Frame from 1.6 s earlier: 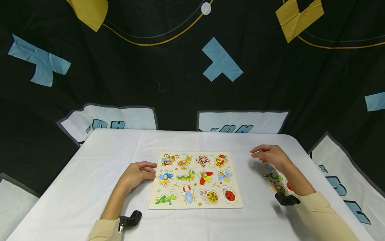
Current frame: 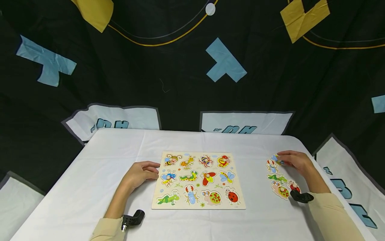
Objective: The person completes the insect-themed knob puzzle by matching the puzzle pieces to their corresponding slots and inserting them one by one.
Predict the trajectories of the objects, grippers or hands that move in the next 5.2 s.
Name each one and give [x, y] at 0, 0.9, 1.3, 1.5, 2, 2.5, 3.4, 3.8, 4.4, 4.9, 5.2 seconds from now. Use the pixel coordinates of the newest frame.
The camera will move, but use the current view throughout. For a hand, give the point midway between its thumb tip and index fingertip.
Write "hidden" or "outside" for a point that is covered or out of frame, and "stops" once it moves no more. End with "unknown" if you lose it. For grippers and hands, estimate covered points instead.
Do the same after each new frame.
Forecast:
blue dragonfly puzzle piece: [279, 160] [278, 160] [278, 159] [278, 159] [278, 159] [277, 159] [277, 158] [272, 158] [265, 158] [254, 161] [249, 163]
right hand: [272, 155] [271, 160] [272, 160] [272, 160] [272, 160] [272, 160] [274, 158] [268, 158] [261, 158] [250, 161] [245, 163]

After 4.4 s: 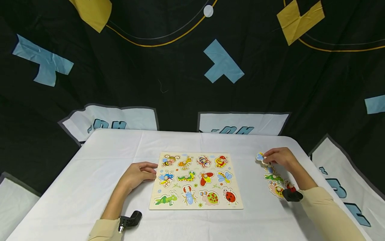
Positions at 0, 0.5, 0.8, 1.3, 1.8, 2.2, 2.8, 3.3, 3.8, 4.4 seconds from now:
blue dragonfly puzzle piece: [262, 158] [251, 161] [246, 163] [238, 167] [231, 171] [226, 175] [223, 176] stops
right hand: [258, 158] [247, 161] [242, 164] [235, 167] [229, 171] [224, 174] [221, 176] stops

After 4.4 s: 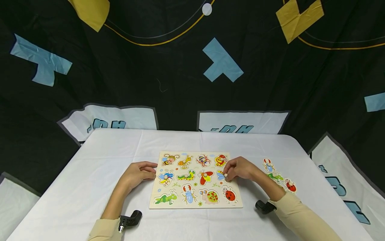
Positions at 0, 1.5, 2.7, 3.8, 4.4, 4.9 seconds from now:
green grasshopper puzzle piece: [276, 177] [276, 177] [272, 176] [272, 176] [272, 176] [268, 174]
right hand: [220, 176] [248, 165] [266, 172] [267, 176] [267, 174] [263, 172]

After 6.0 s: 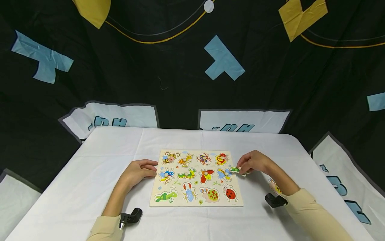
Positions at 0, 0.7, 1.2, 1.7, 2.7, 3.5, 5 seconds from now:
green grasshopper puzzle piece: [238, 171] [220, 175] [207, 177] [195, 180] [169, 194] [164, 198] [166, 196]
right hand: [233, 169] [216, 173] [202, 175] [192, 178] [166, 192] [162, 196] [170, 188]

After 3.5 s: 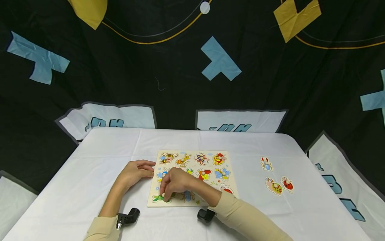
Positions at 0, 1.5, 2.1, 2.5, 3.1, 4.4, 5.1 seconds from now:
right hand: [159, 196] [168, 188] [184, 176] [199, 167] [217, 160] [245, 156] [256, 156]

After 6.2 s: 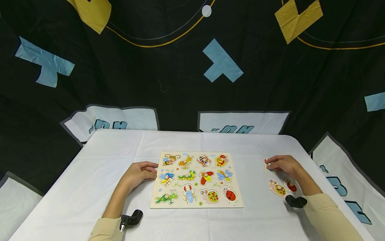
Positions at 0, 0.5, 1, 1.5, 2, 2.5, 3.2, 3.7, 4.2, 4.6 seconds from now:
blue and red stag beetle puzzle piece: [268, 165] [268, 165] [268, 165] [268, 165] [268, 165] [263, 165] [255, 167] [248, 168] [240, 168] [231, 171]
right hand: [261, 164] [261, 165] [262, 165] [261, 165] [261, 165] [257, 163] [248, 165] [241, 166] [232, 166] [224, 168]

